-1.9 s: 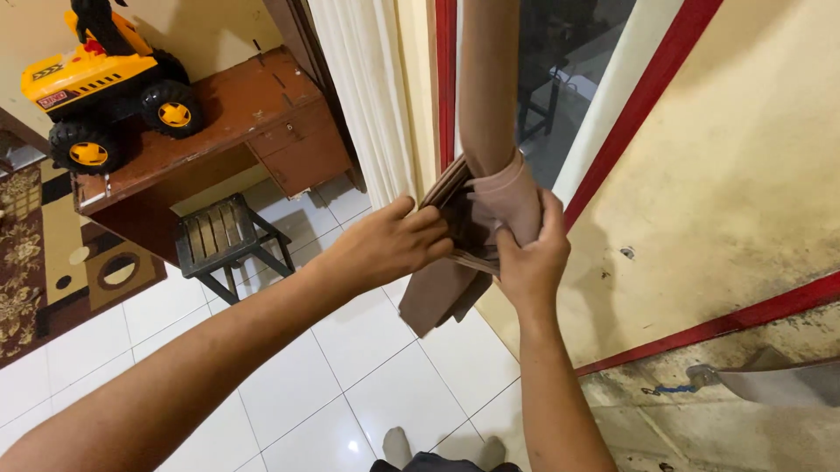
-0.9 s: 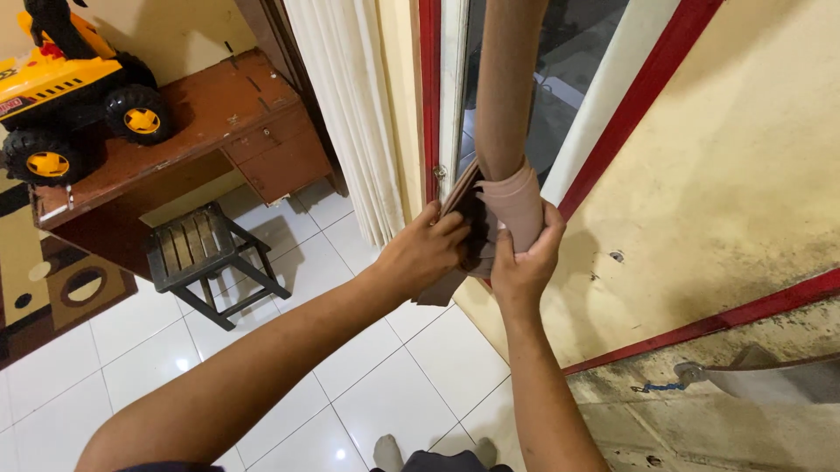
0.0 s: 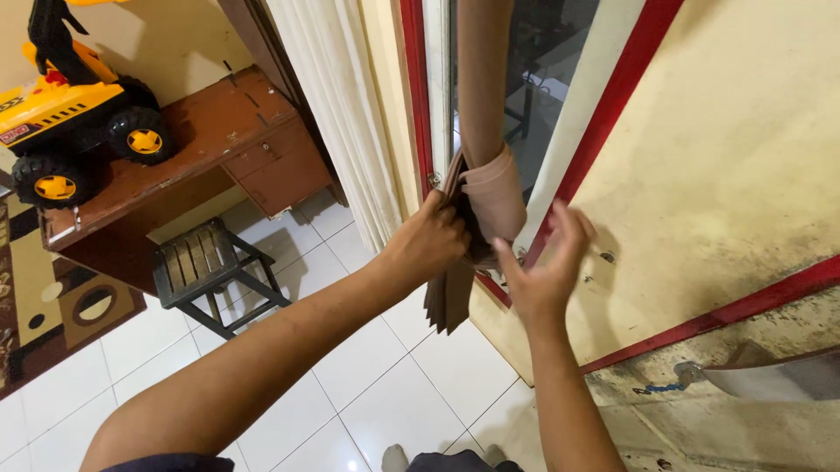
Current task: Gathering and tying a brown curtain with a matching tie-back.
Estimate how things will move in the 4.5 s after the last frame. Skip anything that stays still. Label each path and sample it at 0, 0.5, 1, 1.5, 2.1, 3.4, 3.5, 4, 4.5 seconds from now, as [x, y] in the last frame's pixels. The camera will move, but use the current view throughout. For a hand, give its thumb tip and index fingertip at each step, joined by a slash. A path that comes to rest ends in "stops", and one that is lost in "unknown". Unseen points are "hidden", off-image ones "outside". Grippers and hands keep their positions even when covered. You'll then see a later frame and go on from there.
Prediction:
brown pleated curtain: [484, 186] [480, 180] [491, 183] [493, 185] [506, 202] [533, 218] [536, 217] [503, 217] [505, 224]
left hand: [449, 244]/[451, 237] [451, 232]/[443, 222] [459, 231]/[464, 217] [443, 228]/[448, 219] [468, 256]/[464, 191] [481, 233]/[492, 222] [480, 236]/[489, 219] [480, 249]/[486, 223] [468, 232]/[471, 215]
right hand: [496, 248]/[553, 206] [471, 255]/[487, 244] [508, 272]/[531, 264] [487, 273]/[504, 258] [517, 266]/[509, 242] [561, 265]/[538, 243] [560, 264]/[542, 244] [536, 272]/[549, 277] [522, 216]/[518, 201]

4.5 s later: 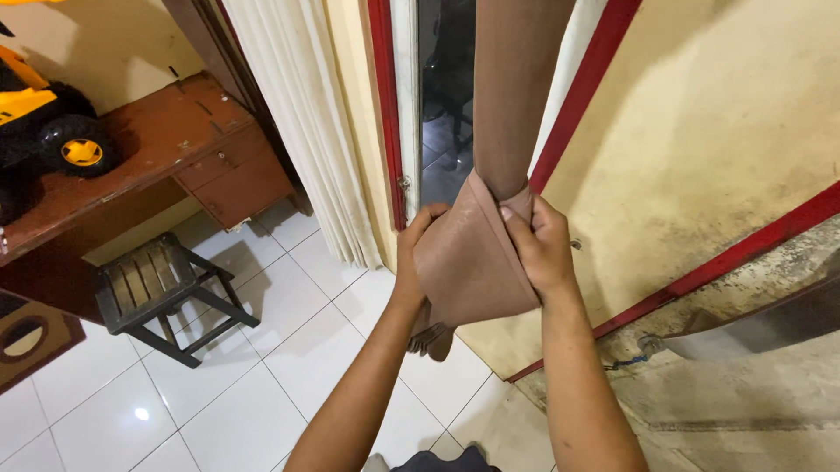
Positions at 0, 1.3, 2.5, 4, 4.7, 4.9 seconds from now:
brown pleated curtain: [486, 223] [496, 213] [483, 193] [463, 188] [456, 180] [457, 180]
left hand: [450, 232]/[451, 216] [468, 293]/[466, 261] [478, 272]/[502, 246] [446, 250]/[439, 209] [432, 236]/[435, 192] [448, 235]/[436, 196]
right hand: [503, 215]/[497, 200] [547, 254]/[576, 229] [517, 253]/[512, 218] [464, 237]/[485, 202] [468, 230]/[475, 188] [473, 222]/[479, 198]

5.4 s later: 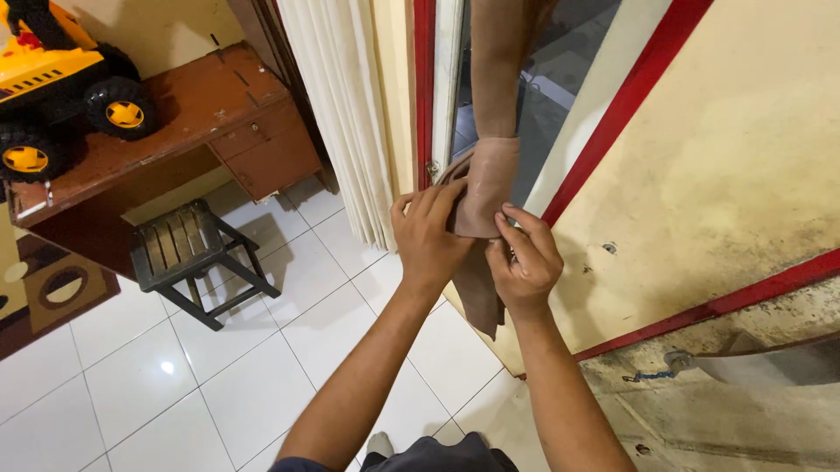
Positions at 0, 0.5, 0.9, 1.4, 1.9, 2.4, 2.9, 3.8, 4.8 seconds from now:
brown pleated curtain: [487, 181] [479, 190] [464, 212] [456, 216] [514, 212] [517, 215] [515, 223] [529, 219] [533, 220]
left hand: [481, 219]/[466, 180] [451, 220]/[442, 203] [425, 232]/[426, 210] [420, 239]/[418, 216] [468, 194]/[451, 138] [524, 215]/[514, 149] [515, 276]/[519, 209] [493, 277]/[493, 265] [515, 262]/[515, 257]
right hand: [500, 236]/[500, 215] [536, 196]/[533, 162] [512, 177]/[505, 157] [466, 208]/[477, 190] [546, 183]/[530, 153] [514, 235]/[534, 193] [517, 239]/[531, 199] [563, 246]/[584, 233] [555, 286]/[569, 273]

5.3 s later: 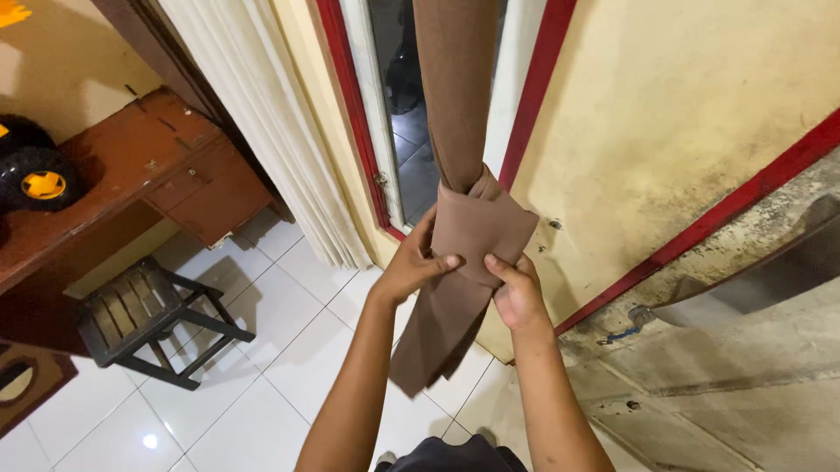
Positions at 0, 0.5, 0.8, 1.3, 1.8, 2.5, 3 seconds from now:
brown pleated curtain: [472, 216] [462, 213] [450, 197] [447, 183] [426, 180] [459, 182] [447, 188]
left hand: [458, 255]/[445, 204] [461, 250]/[456, 211] [460, 217]/[439, 181] [460, 196]/[427, 182] [418, 209]/[394, 160] [439, 200]/[420, 168] [435, 216]/[418, 188]
right hand: [491, 256]/[487, 233] [506, 246]/[502, 184] [488, 240]/[486, 211] [451, 223]/[452, 180] [479, 208]/[476, 190] [481, 207]/[495, 181] [476, 211]/[471, 191]

